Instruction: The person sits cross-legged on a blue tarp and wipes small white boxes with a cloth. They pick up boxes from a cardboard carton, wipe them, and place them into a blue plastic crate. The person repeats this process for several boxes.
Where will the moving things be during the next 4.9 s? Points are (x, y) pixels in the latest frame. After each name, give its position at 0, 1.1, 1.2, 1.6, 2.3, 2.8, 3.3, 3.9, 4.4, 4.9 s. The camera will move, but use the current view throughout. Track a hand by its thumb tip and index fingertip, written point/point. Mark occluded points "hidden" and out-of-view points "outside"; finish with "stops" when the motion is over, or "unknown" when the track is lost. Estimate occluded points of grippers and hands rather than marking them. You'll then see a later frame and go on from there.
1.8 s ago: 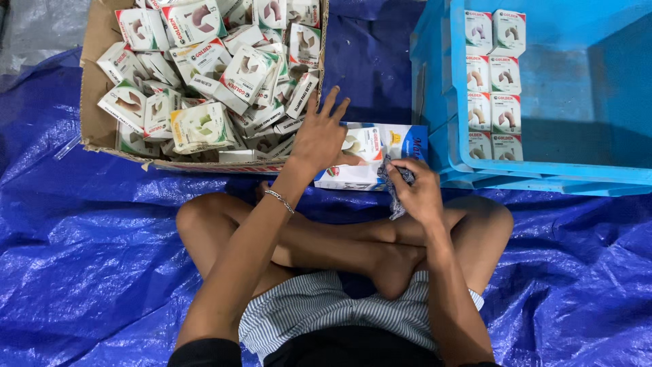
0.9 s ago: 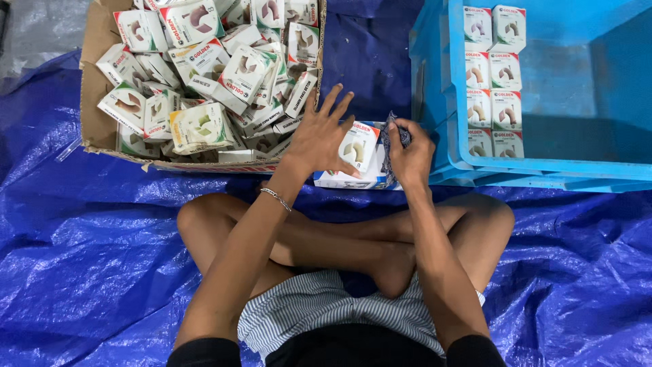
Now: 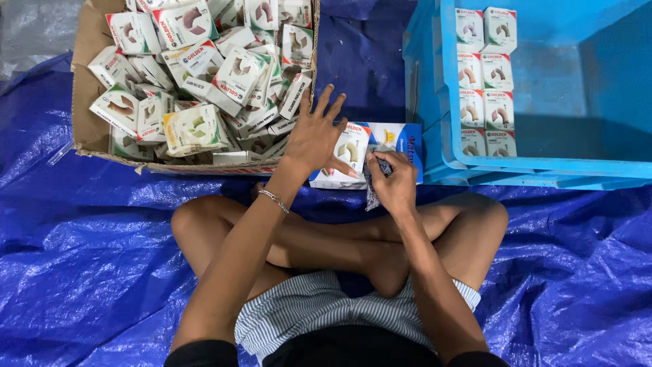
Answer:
blue patterned cloth: (375, 177) (391, 154) (390, 154) (386, 163) (388, 172) (385, 146) (392, 170) (390, 172) (385, 167) (389, 172)
small white box with olive-green picture: (348, 149) (358, 146) (358, 147) (357, 146) (356, 147) (355, 147) (355, 150) (365, 133) (359, 124) (353, 140)
left hand: (356, 178)/(345, 123) (360, 166)/(342, 120) (358, 171)/(342, 130) (354, 167)/(341, 131) (353, 169)/(341, 132) (352, 171)/(343, 132) (345, 170)/(342, 122) (358, 159)/(347, 112) (353, 168)/(351, 124) (351, 173)/(347, 117)
right hand: (369, 153)/(370, 155) (386, 135)/(392, 126) (387, 133)/(390, 124) (381, 143)/(381, 140) (383, 150)/(383, 146) (383, 120)/(383, 116) (383, 143)/(384, 146) (388, 147)/(391, 141) (385, 138)/(372, 125) (387, 146)/(383, 135)

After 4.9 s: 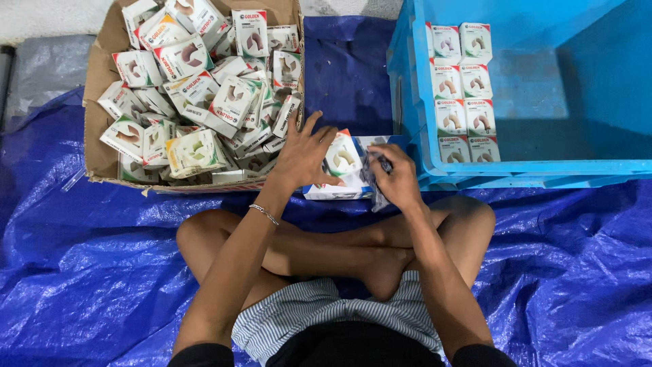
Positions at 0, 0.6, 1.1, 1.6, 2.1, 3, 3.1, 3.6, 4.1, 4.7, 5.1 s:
blue patterned cloth: (378, 181) (375, 185) (369, 168) (363, 185) stops
small white box with olive-green picture: (341, 154) (337, 151) (336, 153) (345, 151) (358, 140) (465, 75) (475, 72) (464, 79) (451, 75) stops
left hand: (341, 184)/(335, 133) (342, 182)/(333, 136) (329, 179)/(340, 120) (337, 177)/(353, 116) (351, 168)/(367, 103) (444, 103)/(463, 59) (450, 103)/(472, 55) (447, 107)/(458, 69) (438, 91)/(443, 76) (439, 106)/(442, 80) (449, 102)/(443, 89)
right hand: (372, 158)/(367, 148) (371, 163)/(360, 156) (378, 135)/(375, 129) (359, 137)/(365, 115) (345, 172)/(366, 102) (473, 105)/(472, 44) (485, 99)/(483, 42) (473, 94)/(469, 57) (455, 99)/(455, 77) (450, 89)/(452, 81) (455, 91)/(455, 86)

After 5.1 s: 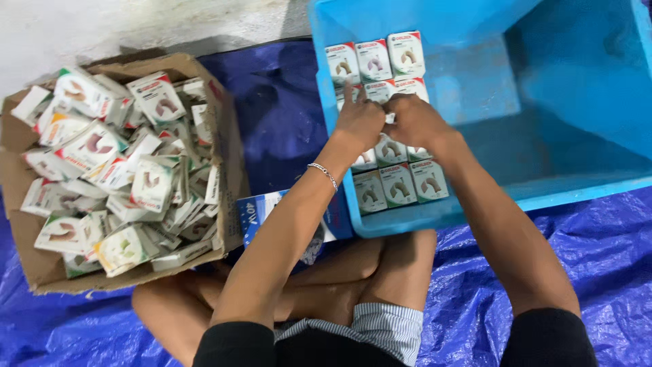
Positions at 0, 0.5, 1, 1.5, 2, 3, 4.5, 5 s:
blue patterned cloth: (312, 243) (312, 243) (312, 243) (312, 243) (312, 243) (312, 243) (291, 232) (290, 240)
small white box with mauve picture: (212, 183) (212, 183) hidden hidden hidden (260, 205) (283, 215) (284, 217)
left hand: (378, 136)/(372, 121) (350, 158)/(337, 144) (232, 192)/(228, 179) (210, 201)/(212, 171) (205, 195)/(209, 173) (257, 233)/(251, 176) (277, 246)/(273, 199) (277, 245)/(271, 199)
right hand: (380, 128)/(381, 119) (336, 153)/(341, 149) (222, 202)/(225, 187) (218, 206)/(197, 161) (221, 203)/(206, 156) (265, 261)/(260, 182) (285, 239)/(278, 223) (283, 252)/(276, 241)

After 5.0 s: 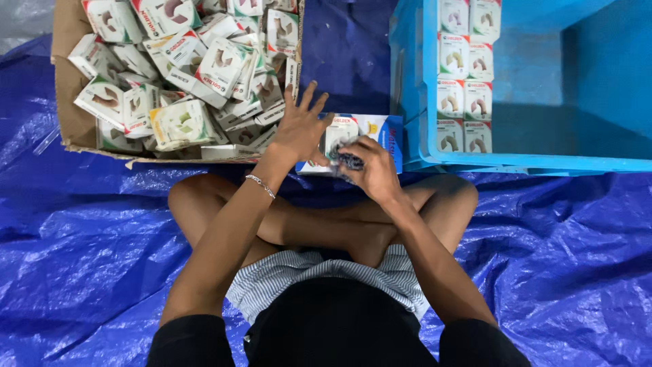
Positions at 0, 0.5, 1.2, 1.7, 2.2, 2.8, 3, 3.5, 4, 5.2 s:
blue patterned cloth: (346, 159) (339, 145) (338, 151) (344, 151) (353, 154) (354, 151) (345, 143) (351, 164) (353, 170) (358, 160)
right hand: (339, 167)/(339, 151) (336, 143)/(336, 128) (330, 153)/(330, 141) (338, 133)/(341, 121) (345, 137)/(354, 124) (347, 135)/(364, 107) (337, 132)/(349, 106) (349, 140)/(351, 129) (345, 159)/(346, 151) (355, 169)/(350, 136)

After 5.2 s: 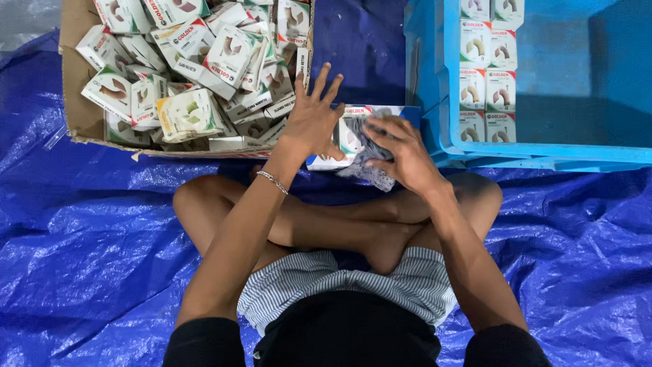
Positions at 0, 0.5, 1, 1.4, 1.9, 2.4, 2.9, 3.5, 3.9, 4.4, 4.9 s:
blue patterned cloth: (371, 155) (352, 129) (363, 134) (361, 151) (348, 137) (353, 126) (365, 134) (371, 146) (375, 141) (381, 139) (367, 160)
left hand: (343, 160)/(341, 105) (342, 160)/(342, 108) (341, 160)/(342, 106) (341, 160)/(342, 106) (339, 158)/(341, 107) (345, 159)/(339, 112) (344, 161)/(343, 109) (346, 159)/(343, 108) (343, 160)/(343, 108) (353, 166)/(358, 104) (337, 155)/(360, 104)
right hand: (368, 165)/(363, 129) (360, 124)/(354, 105) (365, 143)/(365, 116) (347, 162)/(352, 145) (346, 149)/(347, 132) (349, 130)/(351, 113) (361, 134)/(366, 118) (369, 139)/(380, 128) (383, 126)/(384, 121) (381, 125)/(388, 112) (359, 160)/(357, 150)

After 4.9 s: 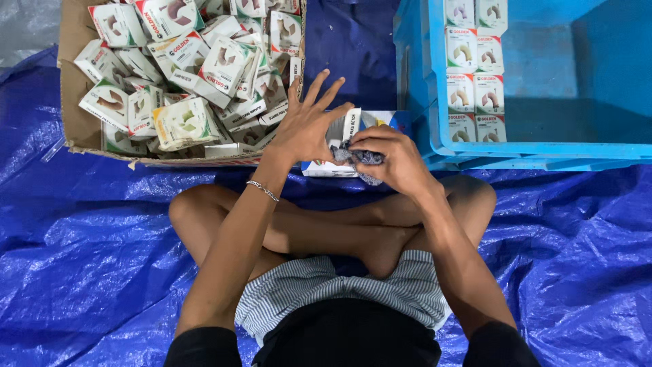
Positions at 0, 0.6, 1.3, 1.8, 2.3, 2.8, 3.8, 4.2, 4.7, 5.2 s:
blue patterned cloth: (360, 161) (362, 165) (358, 159) (368, 144) (367, 141) (370, 141) (362, 133) (353, 156) (362, 133) (366, 148)
small white box with mauve picture: (349, 131) (349, 130) (349, 130) (349, 133) (348, 133) (353, 139) stops
left hand: (331, 158)/(352, 107) (342, 164)/(346, 106) (342, 164)/(346, 107) (344, 164)/(346, 108) (347, 166)/(347, 107) (349, 168)/(347, 103) (346, 170)/(344, 115) stops
right hand: (353, 162)/(350, 151) (352, 164)/(343, 150) (351, 159)/(343, 148) (352, 172)/(363, 107) (350, 167)/(360, 104) (366, 170)/(366, 112) (358, 129)/(359, 118) (343, 154)/(344, 150) (355, 133)/(355, 126) (359, 141)/(360, 138)

